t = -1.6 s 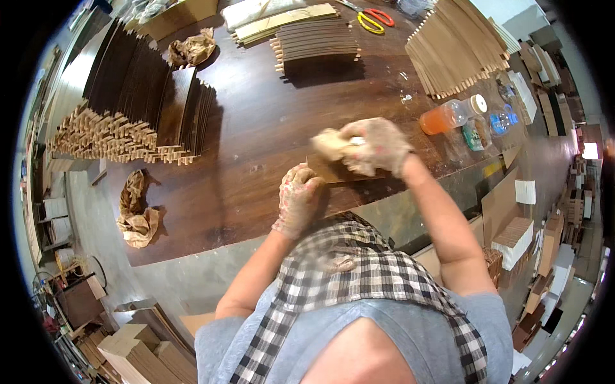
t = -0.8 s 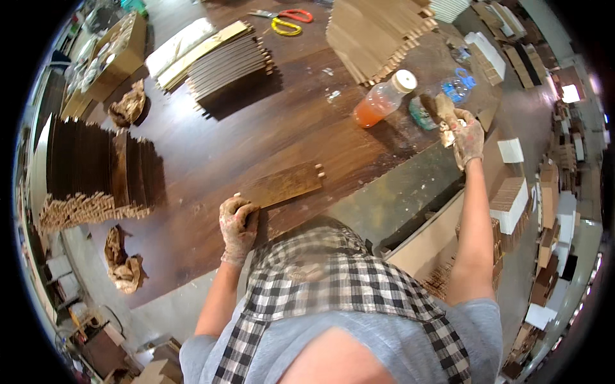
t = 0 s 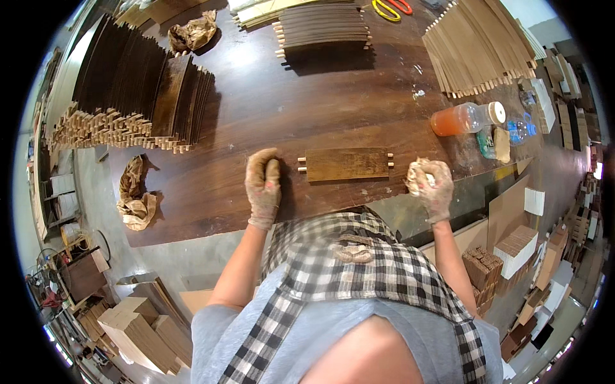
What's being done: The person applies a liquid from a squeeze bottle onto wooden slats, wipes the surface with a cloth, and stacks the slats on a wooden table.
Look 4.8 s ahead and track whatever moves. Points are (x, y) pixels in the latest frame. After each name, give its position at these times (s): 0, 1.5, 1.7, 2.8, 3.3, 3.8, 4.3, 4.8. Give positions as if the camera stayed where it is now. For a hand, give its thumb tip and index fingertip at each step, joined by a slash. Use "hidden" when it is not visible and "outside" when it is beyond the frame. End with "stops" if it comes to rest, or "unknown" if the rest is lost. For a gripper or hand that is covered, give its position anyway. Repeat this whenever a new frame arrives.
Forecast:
dark wooden slat with dowels: (326, 54) (326, 54) (326, 54) (347, 137) (353, 147) stops
stained white cloth: (419, 178) (392, 135) (366, 87) (404, 117) (409, 150) (492, 117) (454, 171) (488, 99)
squeeze bottle of orange liquid: (465, 119) (465, 119) (465, 119) (465, 119) (465, 119) (460, 122) (480, 127) (453, 101)
left hand: (278, 163)/(276, 153) (229, 95)/(209, 63) (282, 78)/(249, 53) (322, 164)/(301, 118) (323, 169)/(321, 136) (316, 169)/(317, 141) (312, 166)/(313, 140) (308, 161)/(310, 147)
right hand: (412, 170)/(416, 166) (389, 124)/(393, 114) (364, 77)/(379, 52) (396, 110)/(400, 105) (410, 138)/(415, 134) (485, 112)/(494, 98) (474, 150)/(467, 142) (479, 100)/(480, 85)

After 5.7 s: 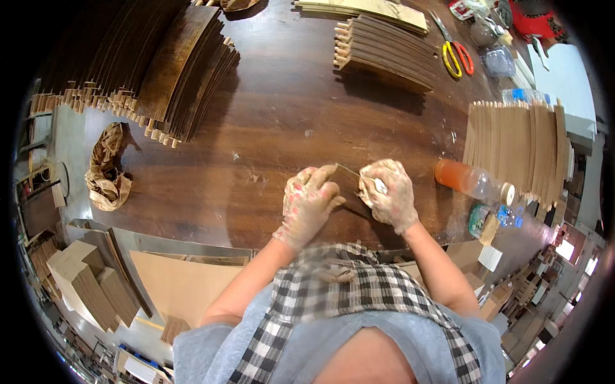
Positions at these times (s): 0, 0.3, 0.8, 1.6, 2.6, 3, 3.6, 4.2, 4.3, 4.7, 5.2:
dark wooden slat with dowels: (350, 187) (344, 185) (360, 196) (356, 193) (364, 193) (375, 202) (380, 198) (369, 201) (369, 199) (360, 193) (361, 194)
stained white cloth: (374, 186) (362, 182) (401, 207) (383, 194) (402, 222) (416, 205) (350, 199) (407, 202) (422, 222) (463, 255) (435, 255)
tan sponge pad: (489, 229) (489, 229) (489, 229) (489, 229) (489, 229) (489, 229) (489, 229) (489, 229) (489, 229) (489, 229) (448, 228)
left hand: (341, 202)/(335, 191) (341, 202)/(334, 191) (335, 199)/(330, 189) (334, 192)/(330, 183) (328, 194)/(330, 184) (333, 214)/(344, 181) (336, 216)/(342, 182) (336, 221)/(343, 185) (335, 219)/(343, 184) (323, 210)/(335, 180) (324, 215)/(335, 183)
right hand: (358, 178)/(360, 172) (355, 178)/(359, 172) (394, 202)/(396, 195) (382, 195)/(387, 184) (393, 220)/(400, 211) (408, 200)/(418, 191) (347, 200)/(360, 189) (400, 201)/(409, 195) (420, 217)/(424, 215) (474, 244)/(486, 250) (443, 242)/(453, 230)

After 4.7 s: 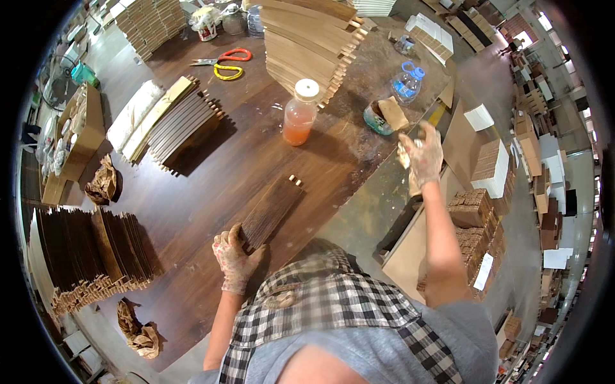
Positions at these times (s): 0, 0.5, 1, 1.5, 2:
stained white cloth: (406, 156) (371, 187) (352, 207) (341, 209) (300, 242)
tan sponge pad: (393, 113) (352, 160) (328, 189) (322, 189) (272, 242)
right hand: (401, 138)/(419, 127) (364, 171)/(364, 154) (338, 203)/(337, 183) (337, 201)/(339, 181) (299, 240)/(289, 226)

